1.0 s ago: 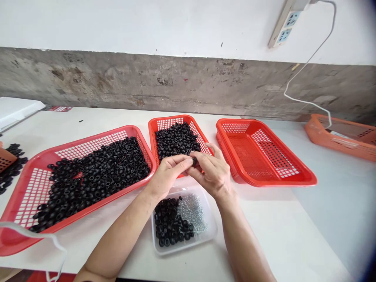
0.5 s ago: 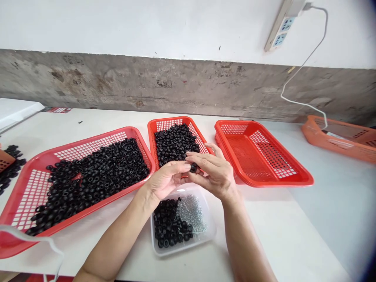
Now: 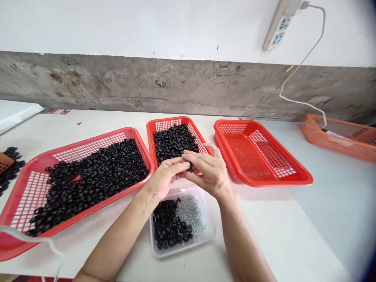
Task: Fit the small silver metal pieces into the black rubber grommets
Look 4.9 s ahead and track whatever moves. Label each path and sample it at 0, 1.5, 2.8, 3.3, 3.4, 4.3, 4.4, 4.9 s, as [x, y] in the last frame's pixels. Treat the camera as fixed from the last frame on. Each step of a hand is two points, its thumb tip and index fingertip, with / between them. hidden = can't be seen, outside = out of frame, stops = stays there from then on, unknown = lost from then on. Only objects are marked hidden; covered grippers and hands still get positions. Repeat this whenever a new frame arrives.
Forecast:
black rubber grommet: [191, 165] hidden [186, 160] [188, 159] [188, 160] [186, 160] [187, 160] [194, 158]
left hand: [191, 164]/[196, 164] [191, 160]/[194, 160] [184, 158]/[186, 160] [191, 161]/[193, 160] [191, 160]/[193, 160] [190, 162]/[189, 158] [192, 161]/[192, 161] [190, 157]/[191, 153]
right hand: [183, 167]/[181, 158] [183, 163]/[179, 152] [184, 161]/[181, 151] [183, 162]/[181, 149] [182, 163]/[181, 149] [184, 163]/[179, 148] [184, 163]/[180, 148] [189, 162]/[190, 146]

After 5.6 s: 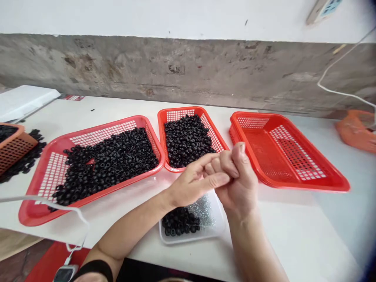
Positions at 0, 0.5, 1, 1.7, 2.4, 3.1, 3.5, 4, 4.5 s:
small silver metal piece: hidden hidden hidden hidden hidden [190, 194] [193, 198] [195, 197] [200, 190]
left hand: [235, 180]/[233, 170] [237, 191]/[212, 187] [242, 207]/[215, 196] [189, 216]/[192, 222] [194, 197]/[197, 197] [186, 196]/[188, 196] [190, 200]/[197, 198] [191, 201]/[196, 194] [188, 199]/[191, 193]
right hand: [245, 141]/[237, 176] [223, 158]/[216, 187] [233, 165]/[222, 184] [215, 185]/[212, 194] [196, 206]/[196, 211] [196, 199]/[195, 202] [195, 197]/[196, 200] [197, 199]/[196, 187] [200, 189]/[198, 189]

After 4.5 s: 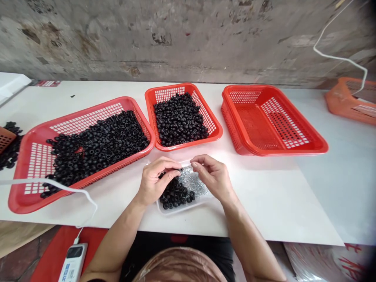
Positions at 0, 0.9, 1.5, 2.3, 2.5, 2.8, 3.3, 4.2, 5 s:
black rubber grommet: [179, 170] [177, 169] [178, 170] [180, 167] [179, 157] [185, 134] [184, 130] [189, 130] [190, 130]
small silver metal piece: [191, 164] [186, 169] [182, 172] hidden hidden hidden hidden hidden hidden
left hand: [179, 173]/[182, 167] [180, 172]/[180, 168] [181, 173]/[180, 168] [181, 170]/[180, 168] [180, 163]/[179, 157] [185, 137]/[184, 117] [188, 133]/[187, 115] [188, 123]/[190, 127] [192, 129]/[194, 129]
right hand: [191, 163]/[189, 164] [192, 173]/[190, 175] [187, 171]/[188, 170] [184, 169]/[177, 164] [184, 157]/[178, 154] [197, 127]/[189, 124] [190, 129]/[183, 129] [182, 131]/[180, 119] [191, 134]/[179, 123]

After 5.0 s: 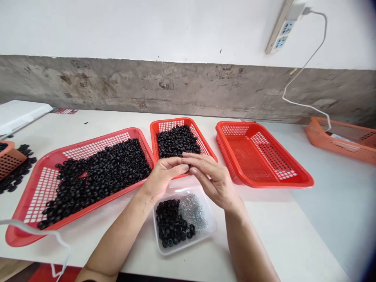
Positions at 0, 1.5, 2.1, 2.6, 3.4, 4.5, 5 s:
black rubber grommet: [190, 167] [189, 167] [190, 171] [192, 169] [192, 166] [191, 163] [190, 159]
left hand: [191, 166]/[193, 166] [193, 169]/[195, 174] [188, 168]/[189, 172] [195, 167]/[197, 166] [193, 164]/[196, 164] [191, 165]/[195, 163] [192, 165]/[194, 168]
right hand: [190, 170]/[181, 161] [185, 171]/[179, 161] [183, 173]/[179, 163] [184, 173]/[179, 159] [193, 167]/[187, 160] [187, 163]/[185, 155] [185, 168]/[182, 164]

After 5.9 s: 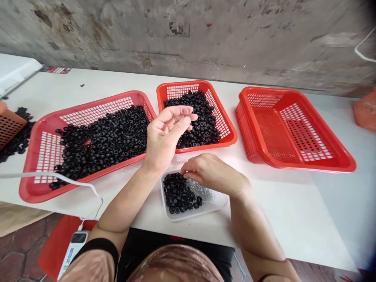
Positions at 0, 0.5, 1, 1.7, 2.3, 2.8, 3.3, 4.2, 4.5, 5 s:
black rubber grommet: hidden hidden hidden [223, 187] [172, 162] [177, 167] [178, 170] [181, 175] [182, 175] [184, 175]
left hand: [194, 116]/[193, 112] [195, 118]/[196, 115] [206, 131]/[210, 129] [225, 197]/[232, 192] [171, 161]/[173, 166] [177, 167]/[177, 171] [177, 165]/[176, 172] [185, 178]/[189, 174] [184, 177]/[191, 175] [185, 177]/[188, 176]
right hand: [186, 172]/[184, 177] [170, 182]/[170, 182] unknown

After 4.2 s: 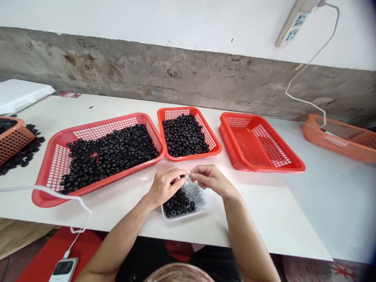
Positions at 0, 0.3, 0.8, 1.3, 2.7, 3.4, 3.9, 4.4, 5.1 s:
left hand: [185, 179]/[189, 176] [185, 179]/[190, 177] [185, 178]/[187, 178] [185, 178]/[186, 179] [187, 171]/[184, 173] [186, 174]/[184, 172] [185, 173]/[183, 172] [189, 175]/[189, 175] [189, 177]/[189, 177]
right hand: [190, 175]/[192, 181] [190, 176]/[189, 183] [191, 175]/[189, 179] [188, 179]/[188, 181] [191, 180]/[187, 178] [188, 180]/[187, 182] [186, 186]/[181, 185] [192, 177]/[186, 172] [193, 177]/[186, 173]

